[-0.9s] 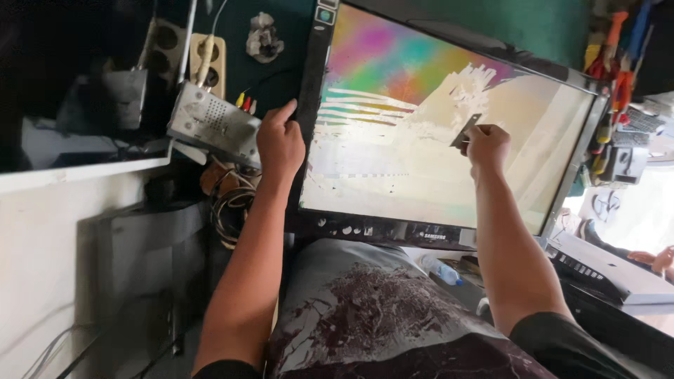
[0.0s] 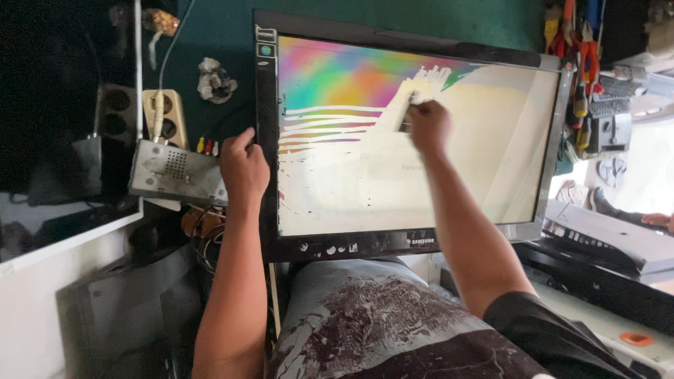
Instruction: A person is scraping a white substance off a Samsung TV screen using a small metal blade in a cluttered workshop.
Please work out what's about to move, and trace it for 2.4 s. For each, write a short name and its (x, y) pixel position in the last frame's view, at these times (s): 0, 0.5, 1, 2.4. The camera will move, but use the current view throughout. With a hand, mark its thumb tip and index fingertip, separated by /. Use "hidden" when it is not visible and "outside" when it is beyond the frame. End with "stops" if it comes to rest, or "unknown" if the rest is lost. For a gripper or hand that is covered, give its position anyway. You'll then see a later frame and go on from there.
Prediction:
small metal scraper blade: (408, 113) (331, 99) (443, 115) (289, 96)
left hand: (253, 154)/(255, 137) (254, 149)/(255, 130) (253, 145)/(254, 124) (249, 134)/(250, 118)
right hand: (406, 115)/(411, 115) (331, 110)/(335, 110) (440, 115)/(443, 115) (291, 108)/(296, 109)

